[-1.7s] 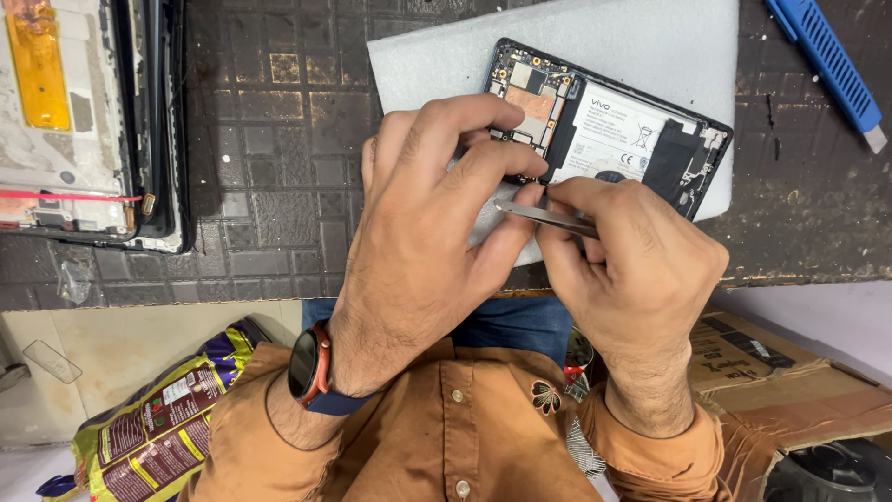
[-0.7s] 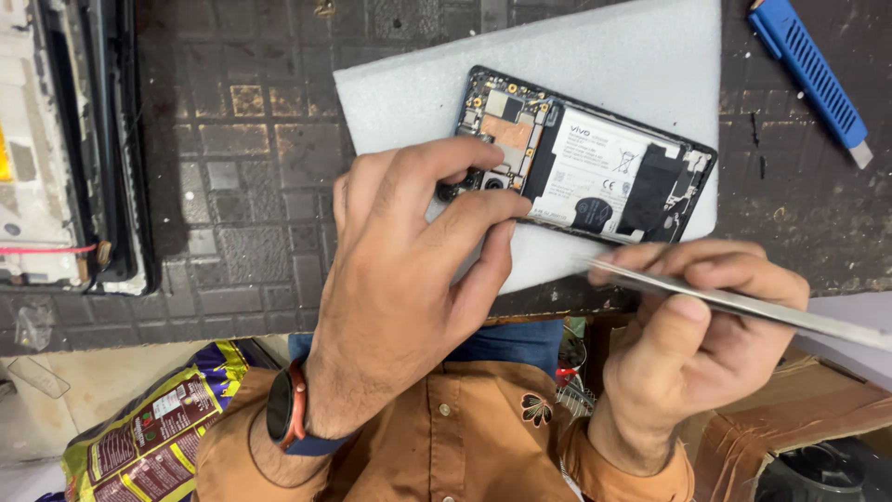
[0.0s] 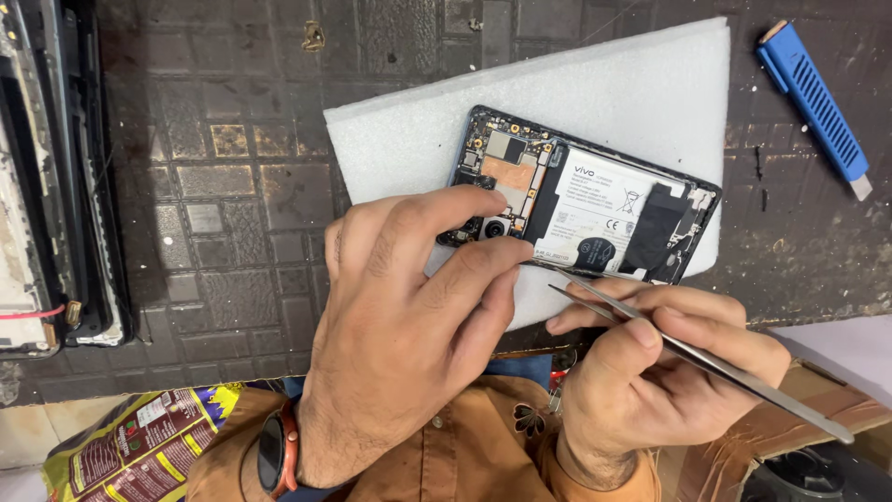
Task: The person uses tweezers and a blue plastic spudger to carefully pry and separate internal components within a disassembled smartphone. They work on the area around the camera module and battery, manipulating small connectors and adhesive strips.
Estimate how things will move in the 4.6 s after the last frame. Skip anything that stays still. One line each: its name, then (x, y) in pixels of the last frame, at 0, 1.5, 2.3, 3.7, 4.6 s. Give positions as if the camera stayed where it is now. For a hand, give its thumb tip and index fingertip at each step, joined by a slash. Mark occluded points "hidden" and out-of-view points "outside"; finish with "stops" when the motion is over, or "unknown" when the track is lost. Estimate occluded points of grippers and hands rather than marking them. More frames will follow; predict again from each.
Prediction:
metal tweezers: (708, 361) (711, 382) (707, 372) (777, 132) (777, 132)
blue utility knife: (815, 107) (815, 107) (815, 107) (810, 109) (826, 366)
right hand: (646, 304)/(676, 318) (644, 318)/(677, 328) (641, 301)/(677, 311) (843, 182)/(870, 152) (674, 304)/(716, 297)

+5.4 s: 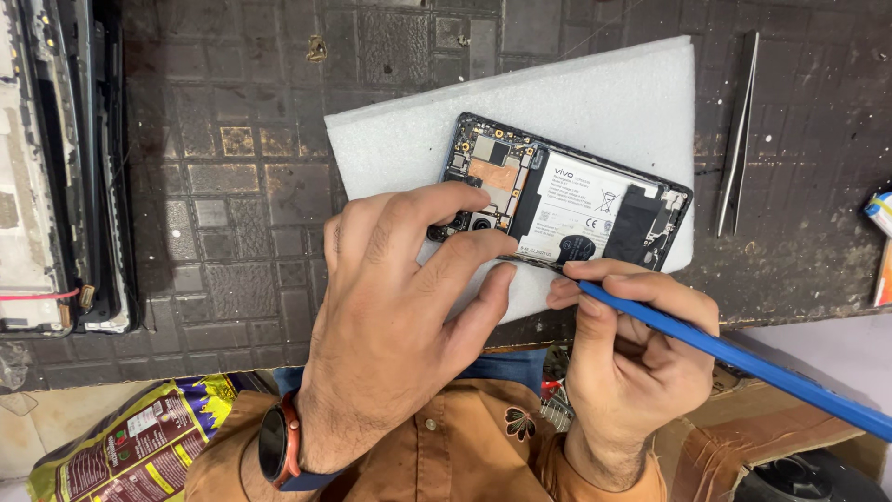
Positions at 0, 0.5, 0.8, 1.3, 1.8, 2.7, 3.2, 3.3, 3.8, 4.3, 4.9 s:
blue utility knife: (732, 356) (730, 317) (729, 324) (727, 336) (730, 307) (608, 312) (549, 294) (549, 285) (542, 278) (520, 276) (518, 261)
left hand: (500, 282)/(498, 246) (509, 282)/(498, 245) (511, 282)/(496, 244) (511, 284)/(496, 247) (513, 285)/(498, 247) (510, 292)/(520, 262) (501, 290)/(514, 252) (505, 285)/(508, 254) (506, 293)/(494, 279) (490, 294)/(492, 236) (479, 295)/(480, 252)
right hand: (592, 285)/(624, 284) (594, 279)/(625, 274) (593, 280)/(622, 274) (588, 281)/(617, 280) (591, 271)/(616, 267) (574, 286)/(590, 277) (534, 271)/(558, 262) (543, 269)/(563, 259) (541, 271)/(561, 266) (521, 271)/(542, 254) (522, 261)/(545, 258)

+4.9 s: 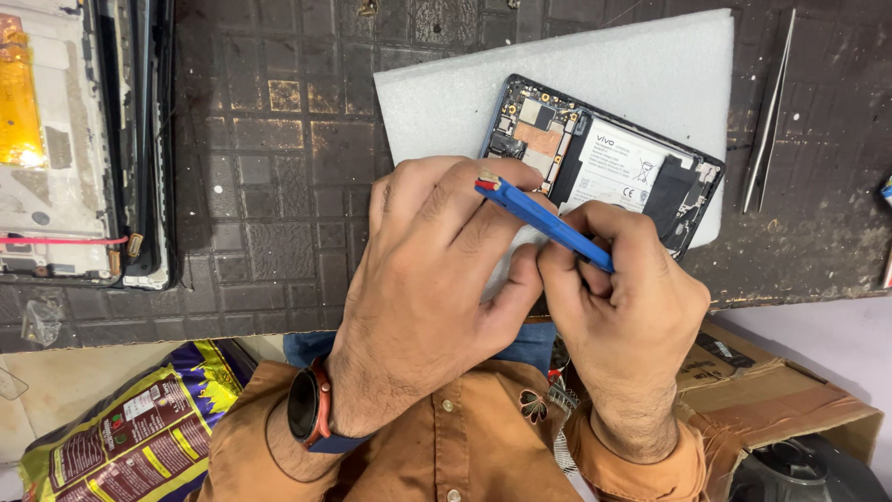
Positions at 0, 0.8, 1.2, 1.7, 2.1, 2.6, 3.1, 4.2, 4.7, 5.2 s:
metal tweezers: (772, 112) (772, 112) (772, 112) (772, 112) (772, 112) (772, 112) (772, 112) outside (703, 270) (700, 261)
blue utility knife: (555, 229) (550, 228) (549, 229) (537, 226) (544, 220) (538, 244) (817, 310) outside stops
left hand: (521, 258)/(529, 211) (532, 232)/(537, 195) (529, 233)/(535, 197) (524, 238)/(529, 205) (522, 237)/(523, 212) (524, 238)/(540, 200) (519, 227)/(537, 201) (526, 225)/(543, 203) (525, 239)/(545, 207) (529, 242)/(544, 209)
right hand: (558, 229)/(585, 224) (555, 227)/(581, 223) (555, 229)/(578, 220) (550, 229)/(576, 221) (555, 222)/(578, 216) (544, 231)/(574, 224) (764, 276)/(742, 240) (887, 187)/(862, 181) (641, 248)/(689, 242) (637, 246)/(679, 241)

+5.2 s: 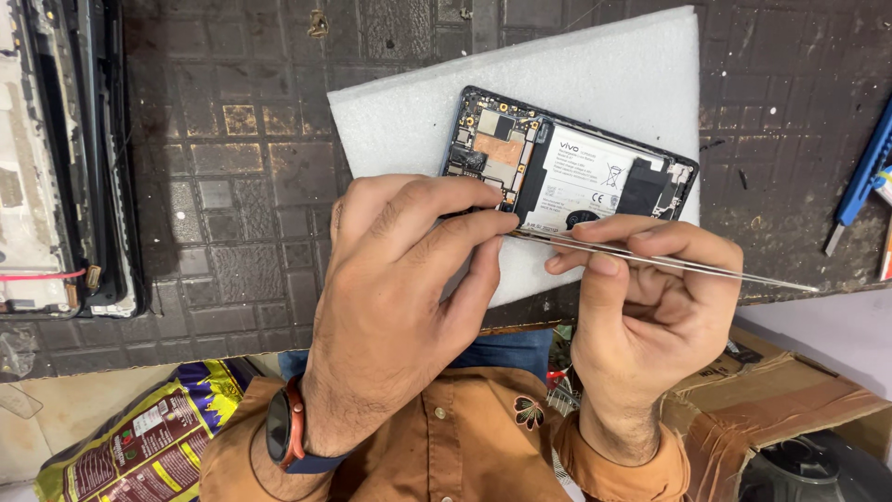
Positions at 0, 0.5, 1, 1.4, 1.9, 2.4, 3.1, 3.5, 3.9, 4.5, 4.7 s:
metal tweezers: (663, 262) (664, 271) (661, 290) (663, 296) (677, 293) (681, 295) (694, 298) (715, 292) (851, 219) (825, 131) (825, 131)
blue utility knife: (867, 162) (867, 162) (867, 162) (867, 162) (867, 162) (867, 162) (867, 162) (867, 162) (867, 162) outside (889, 136)
left hand: (493, 249)/(503, 217) (490, 252)/(505, 217) (493, 248)/(506, 218) (493, 262)/(516, 226) (495, 266)/(518, 231) (507, 264)/(535, 226) (503, 245)/(541, 229) (492, 260)/(531, 242) (500, 259)/(539, 237) (517, 255)/(539, 239) (508, 258)/(534, 242)
right hand: (603, 248)/(644, 242) (602, 249)/(642, 246) (601, 258)/(645, 258) (596, 258)/(641, 262) (613, 261)/(660, 270) (613, 259)/(653, 268) (632, 268)/(672, 274) (658, 267)/(688, 270) (832, 214)/(844, 194) (848, 215)/(881, 188) (839, 225)/(866, 198)

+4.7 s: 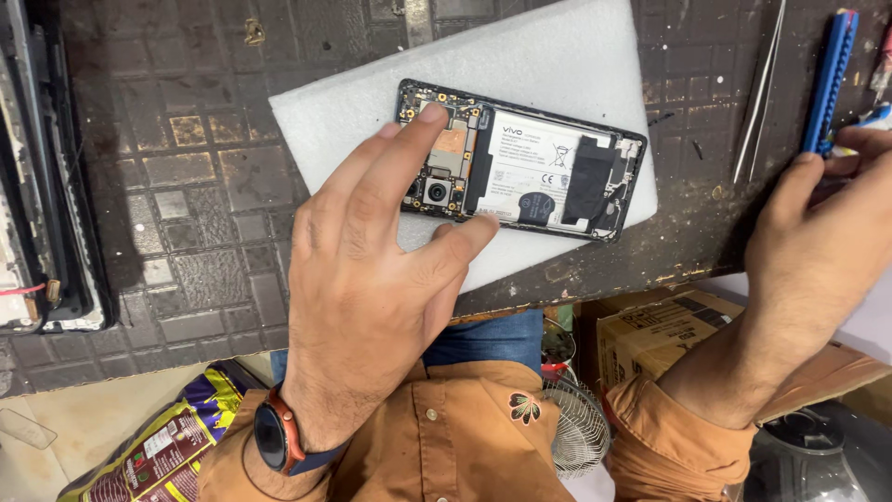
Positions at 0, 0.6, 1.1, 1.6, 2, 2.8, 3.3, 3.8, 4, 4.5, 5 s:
blue utility knife: (828, 91) (839, 258) (688, 278) (663, 279) (657, 281) (663, 255) (658, 273) (671, 221) (674, 241) (669, 275) (671, 244)
right hand: (813, 189)/(837, 159) (824, 254)/(840, 230) (628, 264)/(657, 237) (573, 252)/(605, 244) (566, 249)/(601, 235) (576, 236)/(607, 231) (573, 247)/(608, 228) (578, 229)/(599, 208) (577, 231)/(605, 220) (582, 247)/(615, 234) (582, 240)/(607, 229)

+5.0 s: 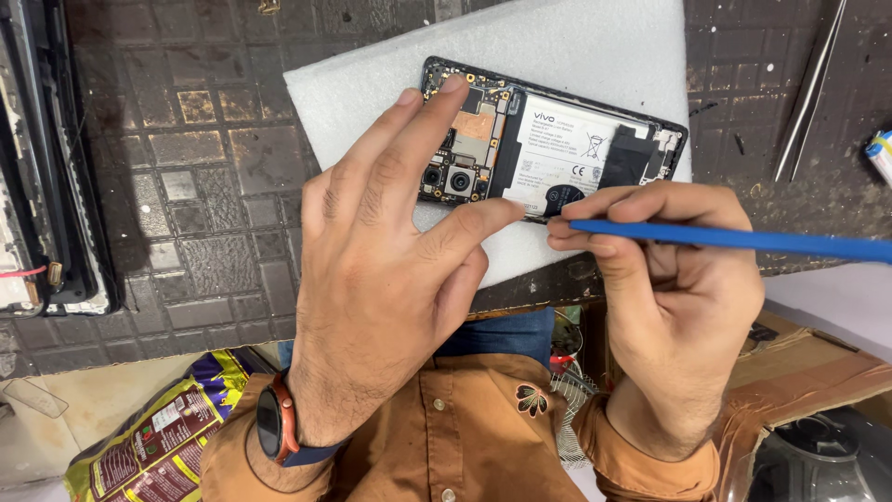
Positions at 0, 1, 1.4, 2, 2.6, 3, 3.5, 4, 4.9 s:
blue utility knife: (733, 238) (738, 253) (707, 282) (708, 196) (702, 225) (699, 202) (853, 337) (505, 292) (508, 277)
left hand: (475, 242)/(511, 213) (472, 249)/(509, 218) (472, 252)/(507, 221) (465, 245)/(504, 221) (464, 242)/(505, 221) (463, 245)/(503, 224) (475, 253)/(506, 232) (459, 261)/(503, 230) (429, 256)/(469, 227)
right hand: (604, 233)/(632, 221) (597, 226)/(627, 218) (580, 241)/(612, 236) (574, 216)/(586, 195) (568, 224)/(583, 208) (562, 220)/(578, 198) (669, 286)/(679, 278) (557, 288)/(529, 222) (558, 286)/(540, 218)

